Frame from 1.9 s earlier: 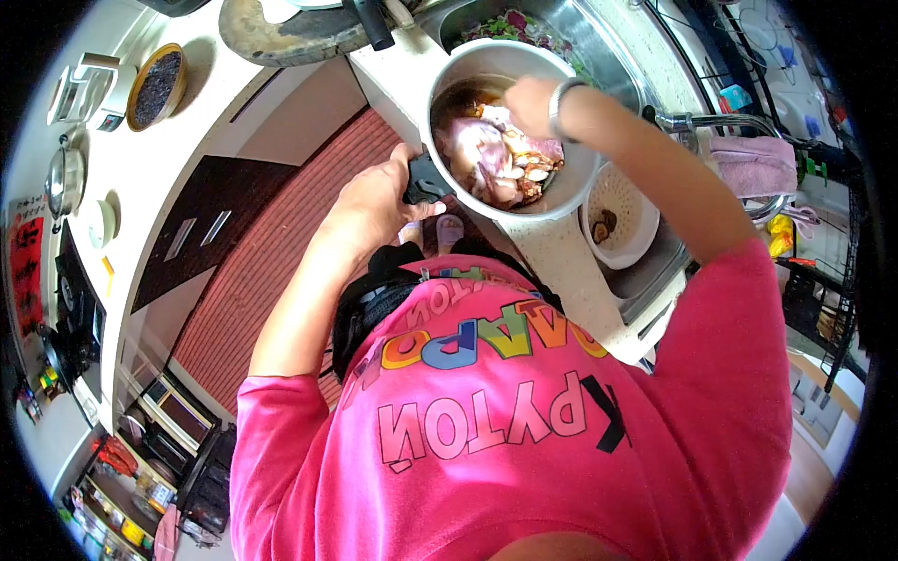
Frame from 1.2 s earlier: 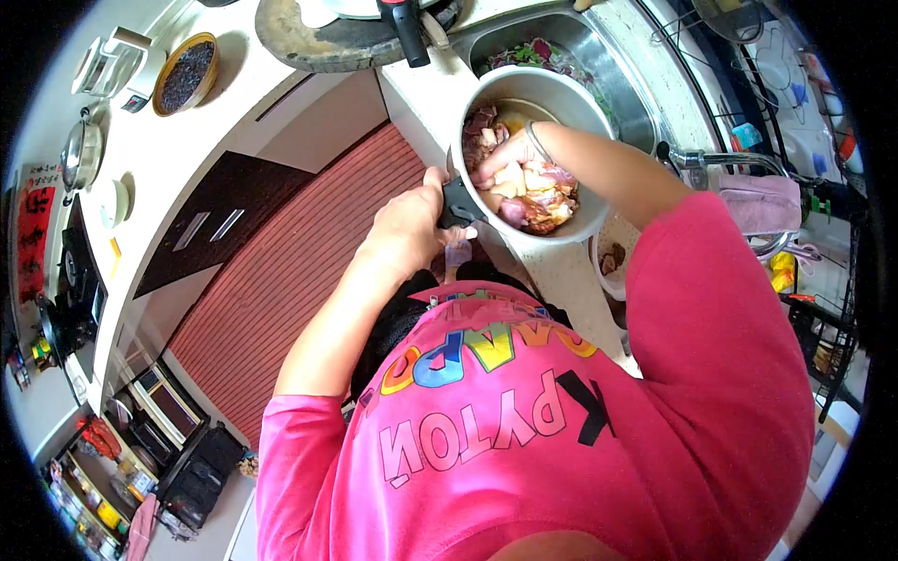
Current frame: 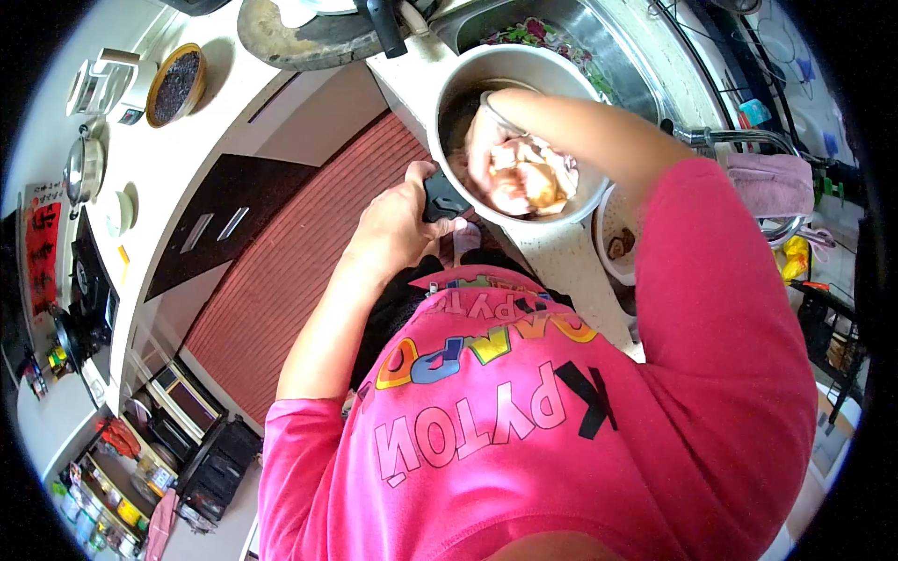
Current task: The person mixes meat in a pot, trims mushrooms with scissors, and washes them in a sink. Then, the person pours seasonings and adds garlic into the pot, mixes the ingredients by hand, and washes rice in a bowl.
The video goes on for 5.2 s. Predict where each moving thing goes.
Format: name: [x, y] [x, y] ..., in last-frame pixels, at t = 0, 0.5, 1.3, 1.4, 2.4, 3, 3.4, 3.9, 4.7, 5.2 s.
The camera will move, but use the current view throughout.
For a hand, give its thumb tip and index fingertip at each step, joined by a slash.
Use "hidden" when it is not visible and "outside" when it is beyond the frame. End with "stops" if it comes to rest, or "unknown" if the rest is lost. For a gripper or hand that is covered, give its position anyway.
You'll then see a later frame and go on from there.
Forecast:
raw meat pieces: [522, 171] [515, 158] [511, 153] [511, 152] [510, 171] [509, 164] [506, 163] [506, 150] [527, 178] [527, 135]
left hand: [455, 227]/[429, 175] [460, 224]/[430, 174] [453, 227]/[429, 178] [454, 226]/[429, 177] [460, 225]/[431, 176] [466, 227]/[434, 178] [467, 224]/[433, 175] [460, 225]/[433, 173] [468, 213]/[436, 161] [472, 215]/[440, 167]
right hand: [487, 190]/[497, 190] [508, 144]/[531, 121] [493, 152]/[489, 161] [509, 151]/[504, 165] [450, 144]/[459, 166] [521, 153]/[520, 137] [478, 120]/[473, 156] [510, 135]/[498, 130] [487, 194]/[497, 174] [578, 155]/[575, 126]

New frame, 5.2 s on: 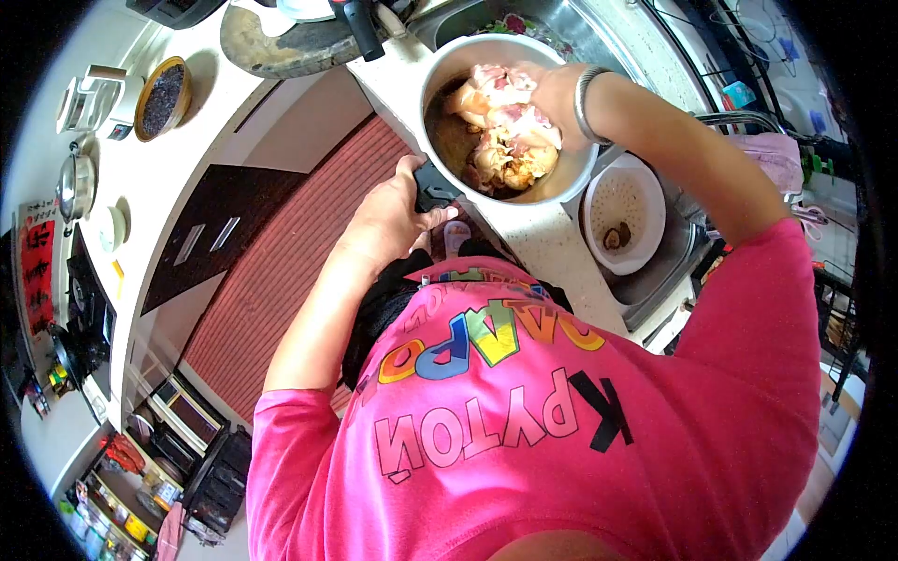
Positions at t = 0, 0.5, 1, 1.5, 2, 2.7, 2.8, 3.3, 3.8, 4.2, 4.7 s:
raw meat pieces: [505, 129] [490, 134] [493, 144] [490, 145] [519, 159] [504, 148] [502, 152] [508, 138] [502, 155] [523, 154] [513, 148]
right hand: [557, 145]/[553, 117] [470, 136]/[495, 100] [522, 181]/[484, 149] [455, 100]/[475, 92] [493, 180]/[505, 176] [454, 114]/[463, 133] [443, 120]/[439, 146] [491, 134]/[495, 139] [437, 127]/[452, 149] [516, 157]/[506, 158] [464, 138]/[472, 109]

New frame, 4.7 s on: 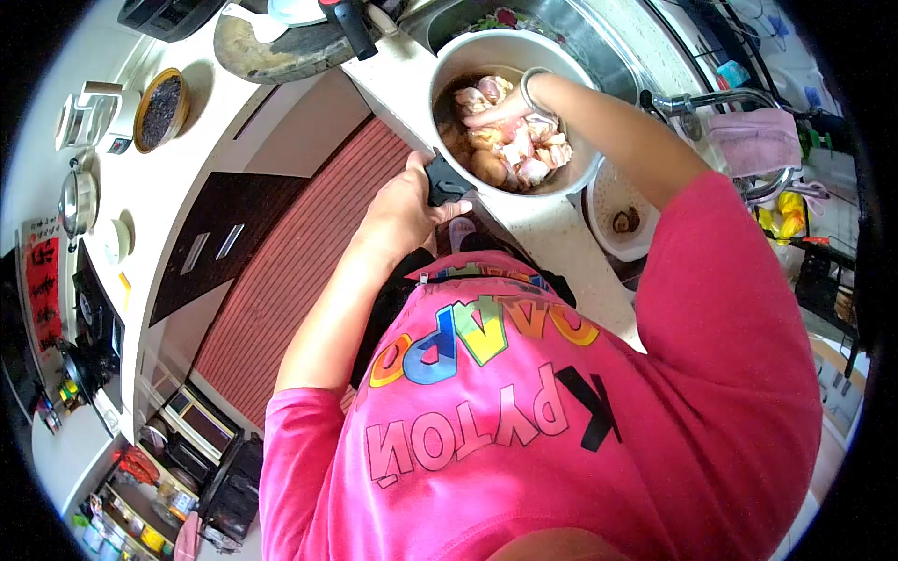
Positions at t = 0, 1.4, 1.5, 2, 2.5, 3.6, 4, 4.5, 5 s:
raw meat pieces: [511, 137] [490, 134] [488, 133] [488, 139] [501, 125] [484, 127] [478, 121] [483, 138] [511, 130]
left hand: [466, 210]/[427, 162] [460, 207]/[427, 155] [465, 207]/[425, 160] [438, 195]/[411, 148] [437, 193]/[414, 151] [429, 196]/[407, 159] [437, 195]/[413, 154] [436, 193]/[413, 156] [433, 195]/[404, 162]
right hand: [461, 130]/[468, 102] [464, 155]/[475, 130] [459, 150]/[454, 144] [458, 127]/[467, 100] [571, 146]/[549, 111] [539, 136]/[515, 77] [468, 162]/[474, 115] [454, 125]/[449, 92] [550, 129]/[514, 105]

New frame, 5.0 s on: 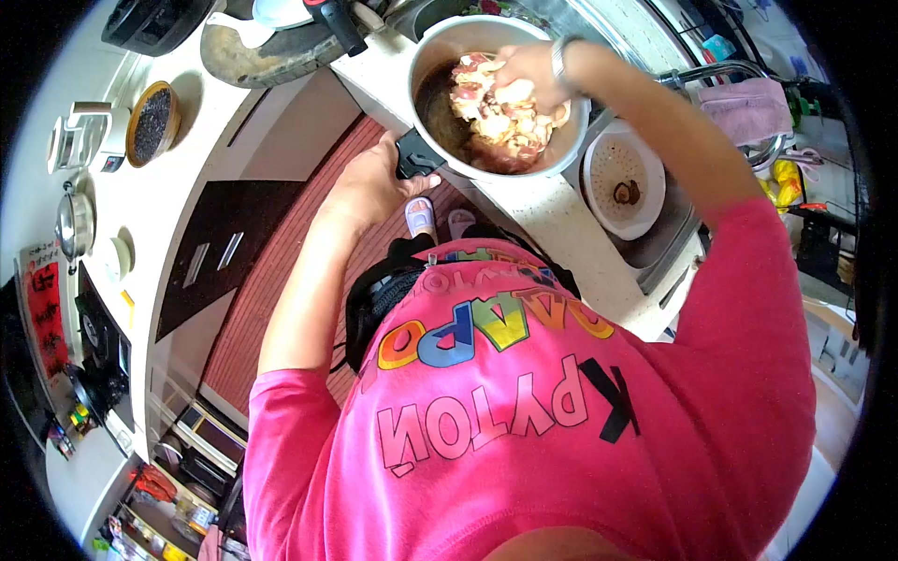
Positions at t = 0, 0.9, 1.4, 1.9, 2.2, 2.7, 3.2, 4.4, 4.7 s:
metal pot with black handle: [500, 98] [498, 102] [498, 103] [497, 99] [490, 96] [486, 96] [480, 105] stops
raw meat pieces: [505, 115] [483, 122] [471, 111] [479, 125] [486, 115] [463, 116] [474, 119] [500, 103] [500, 103]
left hand: [433, 184]/[401, 154] [435, 189]/[409, 152] [433, 186]/[406, 145] [434, 186]/[396, 138] [431, 186]/[389, 138] [425, 185]/[390, 123] [424, 90]/[404, 33] [627, 242]/[639, 223] [622, 232]/[639, 213]
right hand: [544, 111]/[506, 90] [520, 139]/[522, 103] [466, 140]/[470, 122] [462, 134]/[451, 110] [521, 126]/[491, 101] [507, 137]/[449, 87] [501, 89]/[489, 67] [597, 176]/[606, 159] [605, 168]/[605, 166]

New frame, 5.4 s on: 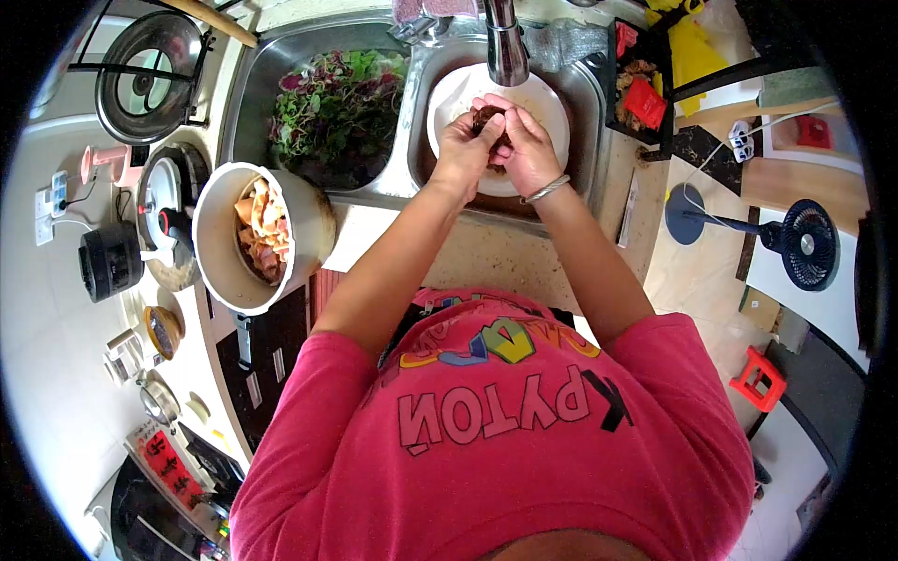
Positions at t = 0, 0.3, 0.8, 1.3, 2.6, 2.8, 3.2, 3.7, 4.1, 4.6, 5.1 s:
large brown mushroom: [488, 125] [483, 134] [472, 127] [497, 133] [508, 171] [504, 172] [508, 189] [504, 198] [503, 189] [493, 163] [515, 164]
pink-handled scissors: hidden hidden hidden hidden hidden hidden hidden hidden hidden outside [635, 37]
left hand: [499, 116]/[503, 118] [485, 114]/[485, 124] [490, 126]/[483, 127] [505, 128]/[502, 118] [538, 150]/[533, 150] [533, 154]/[529, 145] [531, 166]/[529, 167] [531, 173]/[526, 174] [522, 173]/[517, 170] [505, 154]/[501, 147] [520, 122]/[540, 138]
right hand: [512, 108]/[485, 102] [489, 119]/[481, 117] [504, 133]/[507, 134] outside outside outside outside outside/[684, 1] [677, 8]/[691, 12] unknown

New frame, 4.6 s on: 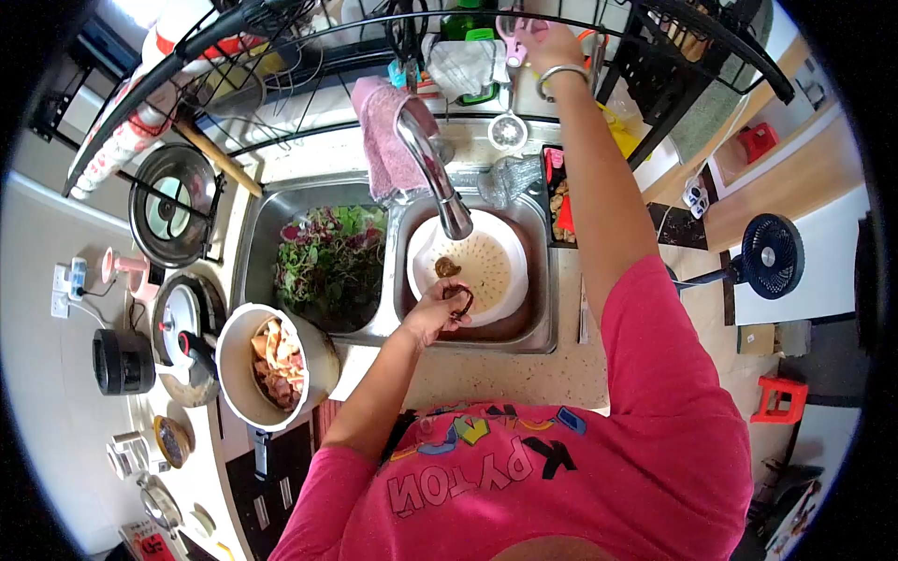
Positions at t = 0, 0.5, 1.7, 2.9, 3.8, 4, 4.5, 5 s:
large brown mushroom: [459, 300] [473, 299] [449, 282] [465, 279] [446, 290] [453, 281] hidden hidden
small brown mushroom: [446, 266] [446, 266] [446, 266] [446, 266] [446, 266] [446, 266] [484, 251] [456, 264]
pink-handled scissors: [518, 45] [535, 178] [493, 325] [487, 316] [495, 307] [509, 308] [514, 325] [495, 311]
left hand: [466, 292]/[464, 286] [471, 266]/[490, 274] [448, 281]/[444, 278] [459, 281]/[456, 282] [452, 288]/[440, 293] [448, 282]/[447, 261] [474, 253]/[471, 252] [444, 260]/[450, 261]
right hand: [514, 29]/[533, 37] [557, 175]/[549, 174] [487, 350]/[493, 321] [481, 329]/[486, 315] [484, 311]/[491, 313] [495, 313]/[499, 317] [502, 332]/[507, 326] [488, 329]/[495, 308]

